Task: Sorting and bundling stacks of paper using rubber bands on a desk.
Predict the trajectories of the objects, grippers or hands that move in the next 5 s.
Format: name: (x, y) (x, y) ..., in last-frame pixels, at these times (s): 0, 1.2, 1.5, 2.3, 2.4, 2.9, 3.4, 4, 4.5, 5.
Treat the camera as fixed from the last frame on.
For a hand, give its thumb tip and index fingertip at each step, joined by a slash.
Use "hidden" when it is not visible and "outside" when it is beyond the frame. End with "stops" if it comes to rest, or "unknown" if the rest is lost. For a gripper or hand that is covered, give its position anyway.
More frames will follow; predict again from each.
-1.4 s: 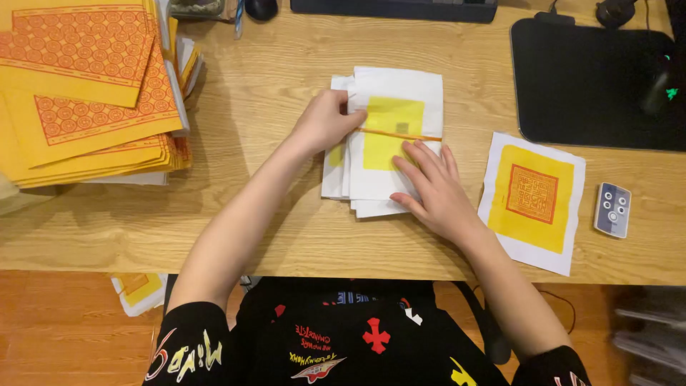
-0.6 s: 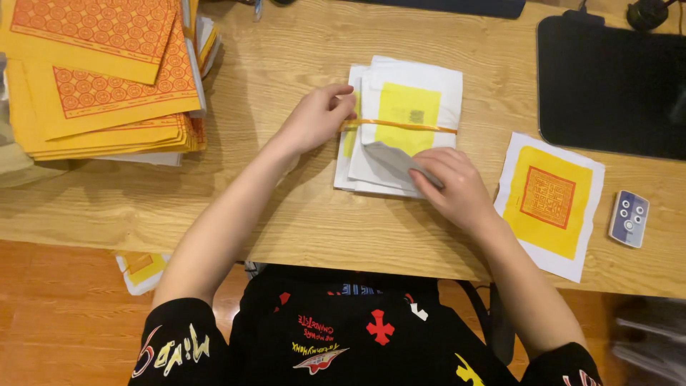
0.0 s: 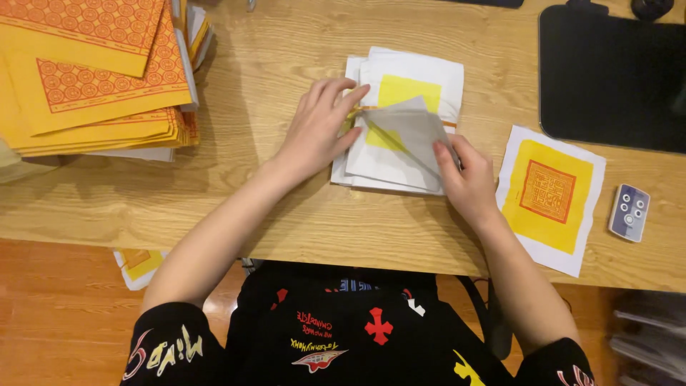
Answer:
tied bundle of white and yellow paper: (386, 150) (391, 98) stops
sheaf of white papers with yellow squares: (413, 120) (468, 79) (448, 95) (439, 101) (439, 101) (439, 101) (437, 101) (435, 102) (476, 50) (500, 65)
left hand: (354, 131)/(366, 90) (440, 125)/(444, 45) (432, 143)/(427, 69) (421, 141)/(422, 80) (422, 145)/(422, 81) (422, 144)/(423, 81) (429, 143)/(426, 77) (425, 144)/(422, 80) (315, 94)/(328, 94) (315, 105)/(327, 110)
right hand: (441, 146)/(433, 147) (453, 86)/(451, 62) (433, 115)/(445, 75) (432, 122)/(444, 77) (432, 122)/(444, 77) (433, 124)/(447, 76) (428, 122)/(445, 76) (431, 124)/(442, 77) (520, 64)/(525, 41) (554, 63)/outside

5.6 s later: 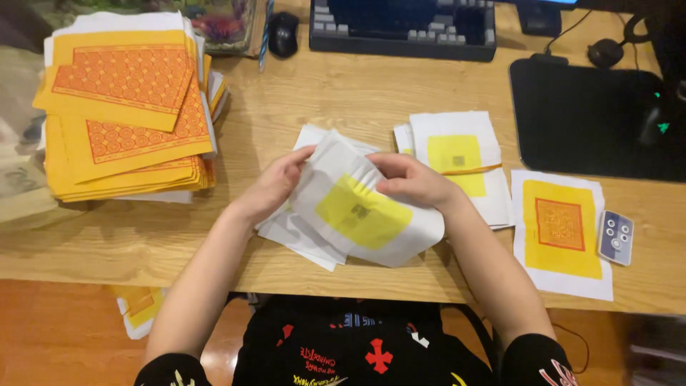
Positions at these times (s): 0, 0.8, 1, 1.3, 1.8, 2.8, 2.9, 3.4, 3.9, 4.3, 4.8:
tied bundle of white and yellow paper: (457, 164) (457, 164) (457, 164) (457, 164) (457, 164) (457, 164) (454, 171) (455, 171) (456, 172) (451, 170) (457, 148)
sheaf of white papers with yellow squares: (364, 206) (324, 179) (324, 182) (325, 185) (320, 186) (310, 173) stops
sheaf of white papers with yellow squares: (295, 231) (295, 231) (295, 231) (295, 231) (311, 242) (290, 228) stops
sheaf of white papers with yellow squares: hidden hidden hidden hidden hidden hidden hidden (458, 164) (461, 168) (458, 172) (442, 198)
left hand: (290, 168)/(312, 147) (286, 149)/(277, 135) (279, 152)/(269, 135) (298, 194)/(277, 175) (297, 220)/(271, 184) (348, 241)/(344, 233) (359, 240)/(358, 228) (430, 222)/(429, 201) (427, 173)/(417, 169) (432, 189)/(423, 156) (415, 193)/(419, 174)
right hand: (375, 189)/(355, 160) (389, 173)/(379, 156) (382, 181)/(377, 166) (383, 177)/(385, 174) (380, 175)/(382, 168) (433, 201)/(428, 177) (468, 191)/(464, 169) (491, 184)/(499, 161) (494, 174)/(508, 162) (498, 174)/(504, 168) (507, 171)/(511, 168)

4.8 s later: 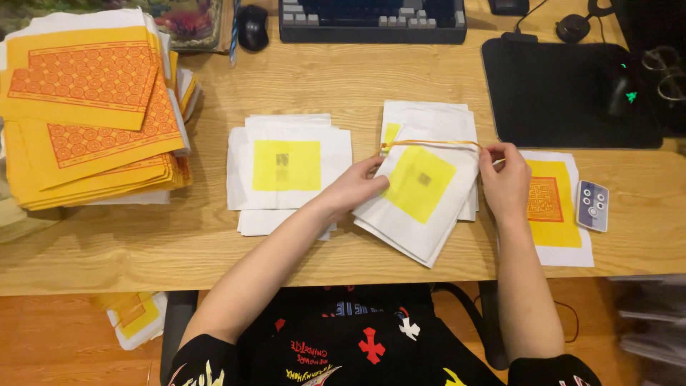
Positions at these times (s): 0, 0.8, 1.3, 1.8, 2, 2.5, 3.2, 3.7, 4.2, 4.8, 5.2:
tied bundle of white and yellow paper: (431, 134) (434, 166) stops
sheaf of white papers with yellow squares: (420, 184) (421, 157) (422, 152) (458, 120) (415, 113) (389, 137) (398, 205) (400, 204) (399, 205) (398, 209) (393, 205)
left hand: (392, 181)/(396, 163) (395, 152)/(394, 144) (394, 152)/(393, 145) (377, 121)/(391, 110) (405, 109)/(396, 69) (374, 171)/(374, 121) (392, 242)/(377, 187) (395, 258)/(375, 185) (375, 251)/(375, 189) (358, 248)/(372, 191) (385, 253)/(374, 188)
right hand: (483, 153)/(486, 150) (462, 198)/(457, 176) (453, 186)/(447, 170) (506, 99)/(502, 111) (454, 98)/(450, 102) (420, 177)/(424, 142) (405, 213)/(417, 231) (405, 223)/(398, 200) (410, 220)/(402, 196) (420, 216)/(410, 196) (404, 220)/(395, 204)

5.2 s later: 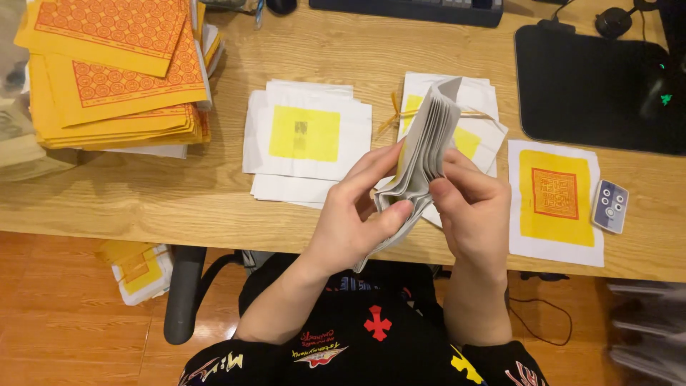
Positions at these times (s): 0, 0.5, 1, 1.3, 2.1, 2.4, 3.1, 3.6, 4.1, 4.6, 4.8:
sheaf of white papers with yellow squares: (418, 166) (420, 167) (420, 159) (485, 177) (388, 74) (317, 133) (309, 128) (284, 104) (292, 103) stops
sheaf of white papers with yellow squares: hidden hidden hidden (309, 135) (299, 184) (299, 184) (299, 184) (296, 160) (285, 157) stops
sheaf of white papers with yellow squares: (466, 145) (466, 145) (466, 145) (466, 145) (466, 145) (466, 145) (466, 145) (466, 145) (447, 150) (451, 146) (469, 154)
left hand: (408, 208)/(403, 144) (404, 197)/(402, 141) (396, 174)/(413, 133) (272, 102)/(285, 95) (255, 77)/(281, 89) (265, 103)/(255, 98) (278, 123)/(266, 89) (314, 125)/(309, 92) (405, 173)/(397, 148) (418, 160)/(400, 133) (392, 122)/(389, 100)
right hand: (429, 180)/(421, 164) (424, 177)/(418, 162) (420, 176)/(418, 171) (559, 163)/(550, 170) (432, 64)/(425, 48) (302, 160)/(283, 148) (321, 172)/(318, 155) (493, 148)/(489, 141) (486, 181)/(481, 172) (477, 193)/(474, 164) (501, 179)/(507, 164)

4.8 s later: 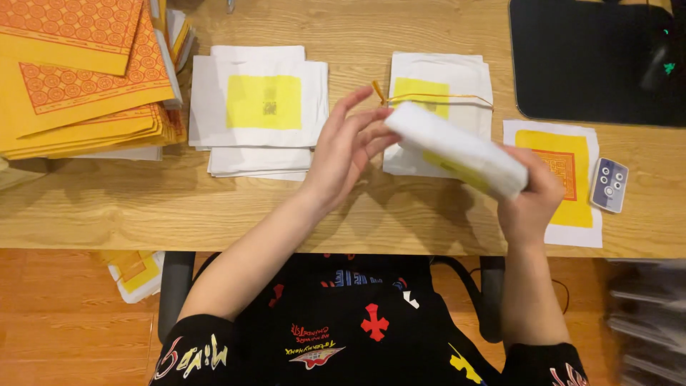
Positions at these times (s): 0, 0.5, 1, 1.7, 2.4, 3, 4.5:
sheaf of white papers with yellow squares: (456, 150) (460, 92) (421, 135) (405, 93) (391, 88) (405, 92) (410, 148)
left hand: (373, 116)/(371, 90) (443, 176)/(421, 95) (419, 148)/(429, 108) (425, 148)/(410, 96) (429, 163)/(410, 102) (420, 149)/(412, 105) (428, 155)/(428, 134)
right hand: (493, 168)/(498, 152) (407, 162)/(436, 131) (392, 180)/(424, 112) (375, 176)/(401, 123) (379, 183)/(400, 130) (382, 177)/(403, 126) (428, 176)/(453, 112)

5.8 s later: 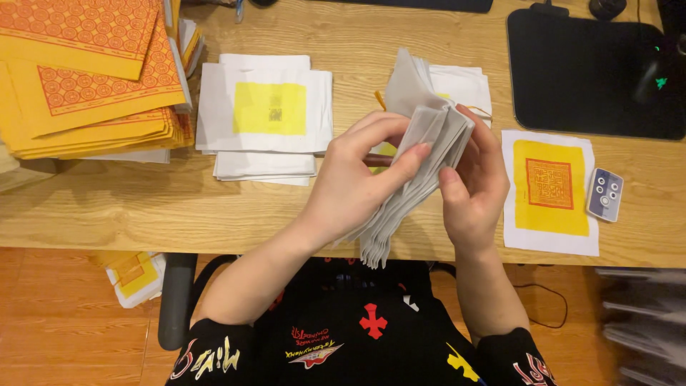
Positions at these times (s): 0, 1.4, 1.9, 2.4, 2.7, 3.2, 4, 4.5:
sheaf of white papers with yellow squares: (420, 150) (417, 136) (423, 136) (415, 117) (439, 172) (450, 154) (268, 65) (267, 90)
sheaf of white papers with yellow squares: hidden hidden hidden hidden (290, 145) (265, 124) (221, 126) (221, 126)
left hand: (423, 150)/(428, 139) (435, 159)/(430, 135) (418, 153)/(409, 88) (397, 153)/(412, 130) (274, 90)/(269, 69) (225, 79)/(236, 60) (187, 53)/(228, 51) (207, 100)/(195, 67)
right hand: (445, 167)/(463, 116) (439, 164)/(457, 117) (434, 160)/(460, 115) (429, 168)/(430, 132) (506, 153)/(519, 110) (502, 134)/(507, 100) (272, 100)/(238, 72) (323, 124)/(326, 96)

